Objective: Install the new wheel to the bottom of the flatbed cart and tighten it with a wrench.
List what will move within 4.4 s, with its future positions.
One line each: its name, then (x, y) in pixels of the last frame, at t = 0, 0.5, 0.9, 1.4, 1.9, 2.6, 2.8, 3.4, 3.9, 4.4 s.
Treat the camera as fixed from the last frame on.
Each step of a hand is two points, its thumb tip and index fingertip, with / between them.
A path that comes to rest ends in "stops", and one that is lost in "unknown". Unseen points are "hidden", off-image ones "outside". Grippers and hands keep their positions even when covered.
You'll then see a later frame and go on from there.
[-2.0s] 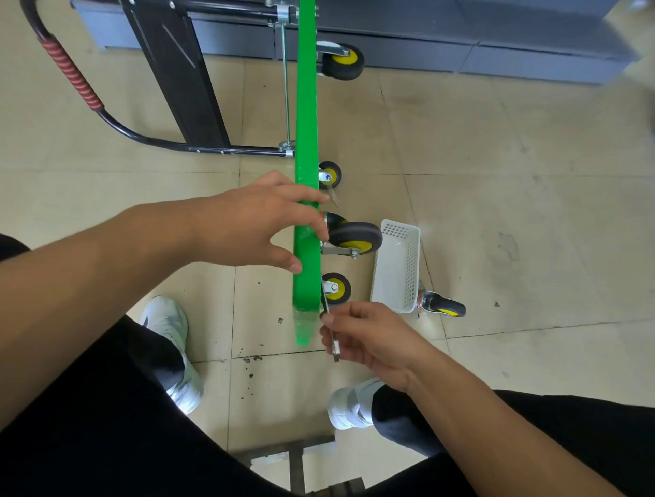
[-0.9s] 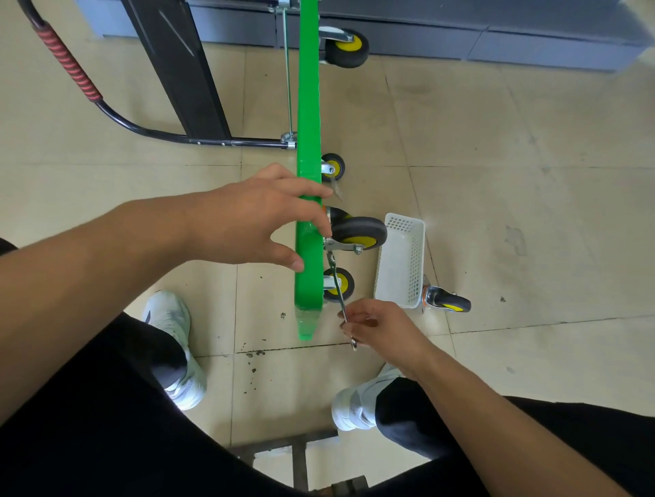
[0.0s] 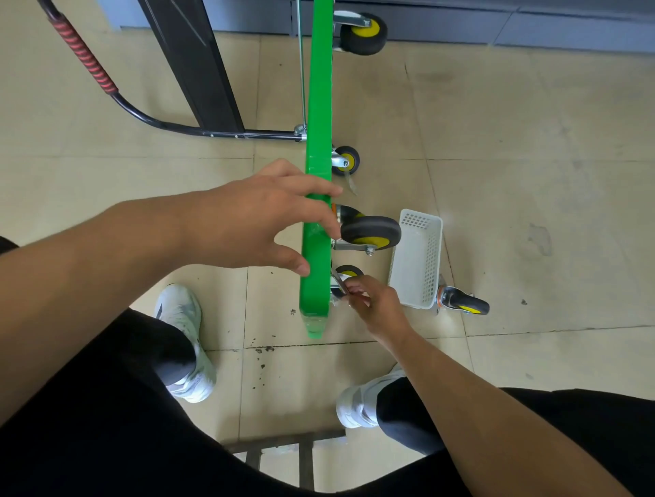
silver open-end wrench: (341, 284) (339, 281) (339, 264) (334, 299) (338, 283) (334, 293) (335, 288) (340, 266) (337, 284) (335, 325)
right hand: (352, 299)/(347, 289) (350, 294)/(345, 284) (348, 271)/(343, 261) (335, 310)/(330, 299) (340, 301)/(333, 289) (334, 313)/(334, 294) (334, 306)/(334, 289) (340, 275)/(341, 267) (336, 300)/(335, 287) (331, 330)/(332, 316)

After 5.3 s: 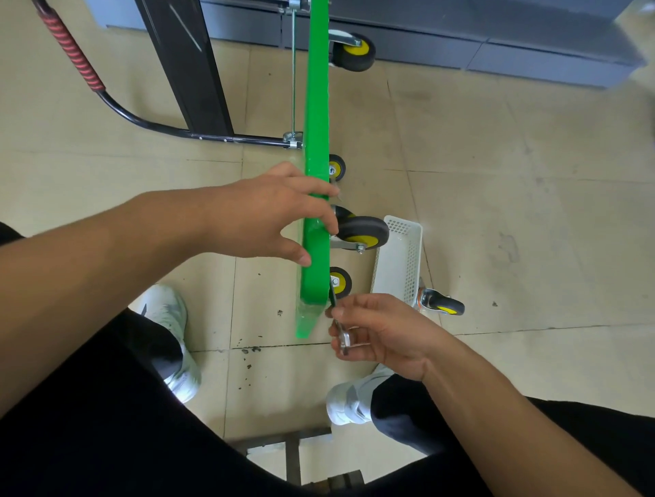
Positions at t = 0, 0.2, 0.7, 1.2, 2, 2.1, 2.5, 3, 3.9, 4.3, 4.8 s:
silver open-end wrench: (338, 318) (340, 313) (334, 282) (327, 274) (325, 293) (319, 307) (328, 285) (328, 274) (329, 273) stops
right hand: (332, 317)/(327, 318) (341, 333)/(338, 327) (341, 303)/(339, 294) (330, 280)/(326, 272) (327, 303)/(321, 291) (322, 313)/(318, 302) (336, 301)/(327, 290) (334, 282)/(330, 273) (332, 279)/(327, 270) stops

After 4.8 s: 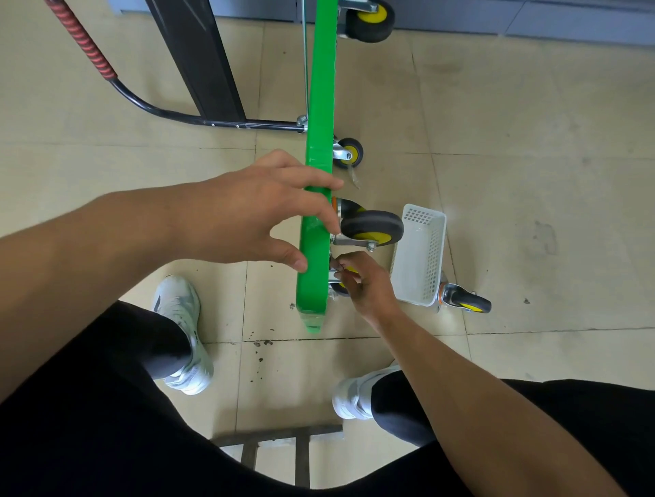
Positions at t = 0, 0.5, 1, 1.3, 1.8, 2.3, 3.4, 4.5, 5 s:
silver open-end wrench: (338, 264) (338, 263) (336, 259) (336, 259) (336, 259) (335, 262) (333, 267) (335, 300) (332, 325)
right hand: (341, 274)/(336, 264) (341, 271)/(337, 262) (342, 268)/(338, 258) (342, 265)/(336, 256) (342, 265)/(336, 257) (340, 270)/(336, 261) (327, 260)/(321, 250) (333, 299)/(330, 291) (332, 313)/(321, 300)

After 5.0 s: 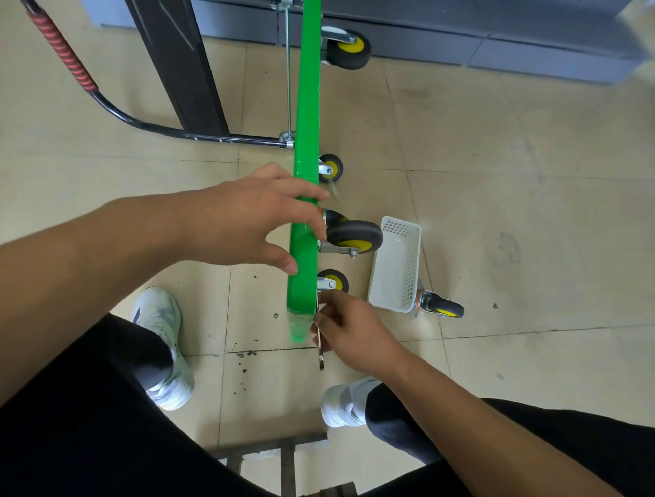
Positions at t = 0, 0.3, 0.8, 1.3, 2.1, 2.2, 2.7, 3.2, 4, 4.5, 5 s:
green flatbed cart: (306, 158) (306, 158) (304, 157) (302, 156) (308, 160) (309, 160) (309, 154) (324, 125) (329, 130) (333, 127) (336, 129)
silver open-end wrench: (319, 328) (321, 325) (326, 310) (323, 303) (342, 304) (343, 300) (360, 292) (398, 259) stops
left hand: (301, 272)/(328, 238) (301, 273)/(328, 237) (302, 272)/(329, 239) (300, 273)/(327, 242) (302, 276)/(330, 241) (302, 274)/(331, 242) (300, 261)/(330, 237) (352, 235)/(378, 191) (361, 215)/(385, 178) (366, 220)/(385, 186) (368, 213)/(387, 192)
right hand: (319, 316)/(308, 305) (327, 319)/(319, 287) (321, 298)/(313, 284) (318, 287)/(305, 293) (339, 319)/(334, 305) (341, 311)/(336, 302) (363, 294)/(350, 293) (396, 276)/(392, 279) (392, 276)/(396, 270) (403, 276)/(409, 263) (445, 316)/(443, 302)

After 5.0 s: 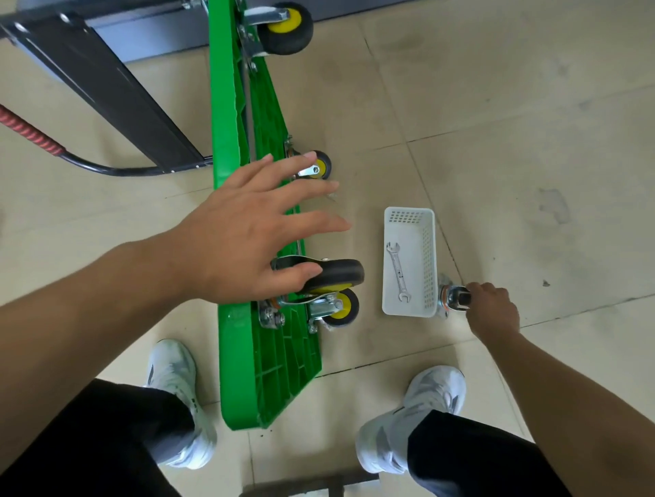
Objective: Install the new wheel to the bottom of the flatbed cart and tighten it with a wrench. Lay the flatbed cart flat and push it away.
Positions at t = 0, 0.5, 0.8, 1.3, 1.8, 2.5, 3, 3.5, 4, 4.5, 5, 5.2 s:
green flatbed cart: (246, 164) (251, 165) (243, 167) (240, 166) (245, 163) (244, 163) (245, 164) (246, 163) (253, 163) (282, 159) (284, 157) (278, 161)
loose black and yellow caster wheel: (466, 298) (461, 295) (476, 288) (427, 244) (407, 238) (496, 258) stops
white plastic basket: (410, 261) (410, 261) (410, 261) (410, 261) (410, 261) (405, 255) (406, 259) (413, 257) (438, 254) (474, 256) (498, 262) (507, 275)
left hand: (318, 263)/(344, 222) (319, 260)/(337, 229) (322, 260)/(338, 230) (326, 256)/(342, 233) (305, 247)/(325, 250) (320, 253)/(349, 226) (320, 249)/(340, 238) (320, 252)/(345, 230) (324, 251)/(349, 232) (341, 252)/(369, 225) (351, 253)/(376, 222) (357, 255)/(383, 222)
right hand: (479, 314)/(474, 296) (485, 310)/(486, 306) (478, 283)/(494, 290) (436, 240)/(447, 245) (409, 242)/(424, 246) (383, 287)/(388, 262) (380, 317)/(381, 276) (389, 310)/(391, 273) (411, 305)/(414, 270) (436, 306)/(438, 273) (453, 307)/(460, 272) (442, 295)/(455, 259)

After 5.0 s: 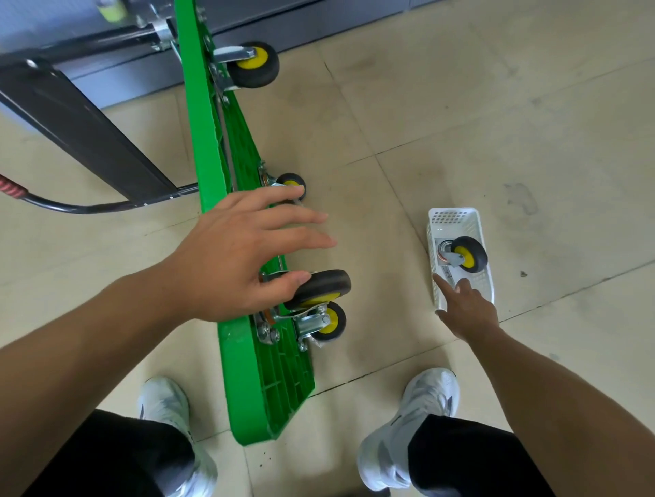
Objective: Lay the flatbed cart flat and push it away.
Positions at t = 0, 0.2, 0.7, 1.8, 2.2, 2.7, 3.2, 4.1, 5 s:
green flatbed cart: (229, 187) (224, 191) (224, 200) (269, 200) (308, 213) (326, 207) (336, 199) (311, 211) (300, 235)
left hand: (306, 269)/(329, 237) (311, 270)/(335, 235) (332, 255)/(346, 160) (359, 240)/(366, 213) (389, 256)/(403, 213) (413, 244)/(424, 209) (438, 224)/(443, 196) (422, 217)/(418, 199) (375, 295)/(391, 235)
right hand: (436, 308)/(439, 273) (422, 297)/(431, 261) (383, 254)/(408, 190) (341, 346)/(351, 265) (399, 322)/(414, 258) (416, 308)/(432, 250) (447, 280)/(456, 233) (432, 267)/(436, 226) (419, 284)/(427, 253)

